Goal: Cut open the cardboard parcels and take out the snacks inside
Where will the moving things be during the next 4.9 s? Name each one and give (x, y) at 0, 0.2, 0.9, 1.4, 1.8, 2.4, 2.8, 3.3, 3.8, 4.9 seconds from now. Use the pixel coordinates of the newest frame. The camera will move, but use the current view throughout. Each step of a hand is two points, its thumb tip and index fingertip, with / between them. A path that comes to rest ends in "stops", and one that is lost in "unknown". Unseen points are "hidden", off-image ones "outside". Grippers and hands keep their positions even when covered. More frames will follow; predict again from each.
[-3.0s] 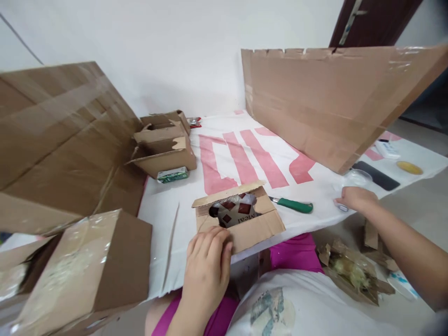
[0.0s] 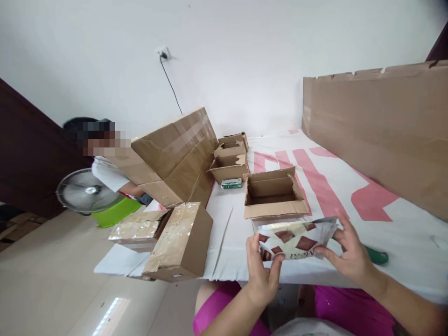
white Super Meal snack pouch: (295, 238) (274, 169) (282, 246) (279, 232) stops
green utility knife: (374, 255) (374, 255) (374, 255) (374, 255) (374, 255) (374, 255) (374, 255) (321, 220) (276, 199) (289, 195)
left hand: (275, 251)/(258, 229) (264, 184)/(245, 168) (249, 201)/(250, 201) (251, 192)/(252, 195) (252, 192)/(252, 196) stops
right hand: (317, 243)/(334, 209) (291, 177)/(298, 156) (301, 237)/(297, 226) (291, 230)/(293, 224) (296, 232)/(297, 222) (295, 235)/(296, 227) (307, 235)/(305, 227) (321, 221)/(314, 209) (285, 207)/(278, 196) (295, 198)/(290, 187)

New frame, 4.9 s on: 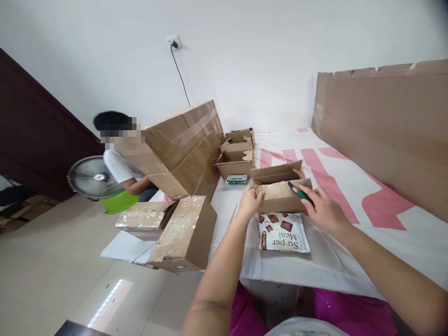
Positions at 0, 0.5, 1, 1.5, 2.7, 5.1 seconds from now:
open cardboard box: (280, 189) (249, 193) (249, 193) (249, 193) (232, 176) (231, 159)
white Super Meal snack pouch: (283, 233) (283, 233) (282, 228) (272, 206) (233, 197) (231, 173)
green utility knife: (303, 196) (323, 226) (320, 224) (320, 225) (318, 224) (315, 226)
left hand: (262, 191)/(259, 197) (238, 208)/(231, 198) (287, 248)/(290, 223) (263, 212)/(273, 200) (255, 205)/(263, 199) (199, 253)/(164, 240)
right hand: (304, 199)/(300, 187) (321, 224)/(319, 216) (319, 226)/(316, 216) (319, 226)/(316, 217) (318, 226)/(313, 216) (314, 230)/(310, 220)

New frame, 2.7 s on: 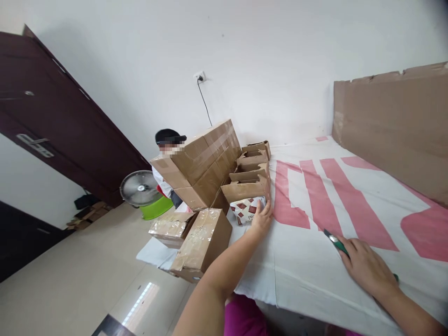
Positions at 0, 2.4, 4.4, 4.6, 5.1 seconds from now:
open cardboard box: (246, 189) (246, 172) stops
white Super Meal snack pouch: (247, 210) (245, 187) stops
taped cardboard parcel: hidden (148, 222) (172, 232) (169, 256) (202, 248)
left hand: (269, 219)/(278, 213) (213, 266)/(183, 250) (165, 242)/(155, 238) (155, 279)/(151, 266) (189, 260)/(196, 246)

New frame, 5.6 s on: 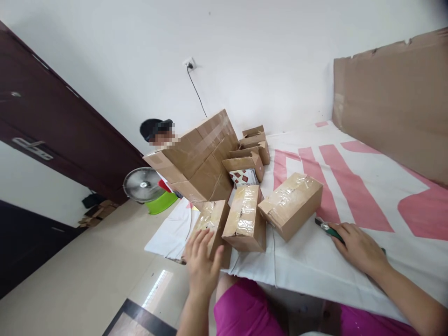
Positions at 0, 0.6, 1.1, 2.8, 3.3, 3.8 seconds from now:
green utility knife: (335, 234) (336, 233) (364, 240) (325, 230) (368, 236) hidden
taped cardboard parcel: (291, 204) (291, 204) (293, 203) (352, 245) stops
taped cardboard parcel: (244, 218) (239, 231) (232, 232) stops
taped cardboard parcel: (209, 230) (199, 232) stops
left hand: (219, 245)/(214, 231) (235, 252)/(232, 240) (294, 227)/(277, 206) (323, 279)/(294, 223) stops
right hand: (334, 235)/(329, 225) (334, 235)/(329, 225) (370, 241)/(357, 231) (364, 226)/(342, 226) (417, 232)/(382, 235) unknown

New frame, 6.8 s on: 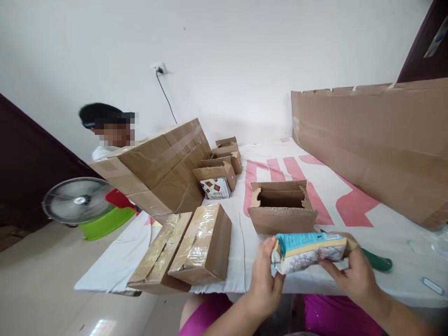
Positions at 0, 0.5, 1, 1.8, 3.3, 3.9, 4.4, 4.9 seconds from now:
taped cardboard parcel: (281, 208) (281, 208) (281, 209) (285, 213) (285, 217) stops
blue and yellow snack bag: (310, 252) (311, 198) (292, 256) (289, 258) stops
left hand: (282, 267)/(271, 238) (260, 203)/(254, 182) (264, 212)/(264, 203) (271, 230)/(272, 229) (272, 234)/(281, 235) (272, 237)/(283, 238) (270, 237)/(280, 235) (268, 235)/(277, 241)
right hand: (320, 253)/(327, 236) (324, 195)/(326, 187) (306, 245)/(306, 246) (321, 227)/(327, 209) (284, 229)/(282, 230) (287, 233)/(286, 240) (287, 239)/(284, 244) (298, 244)/(296, 252)

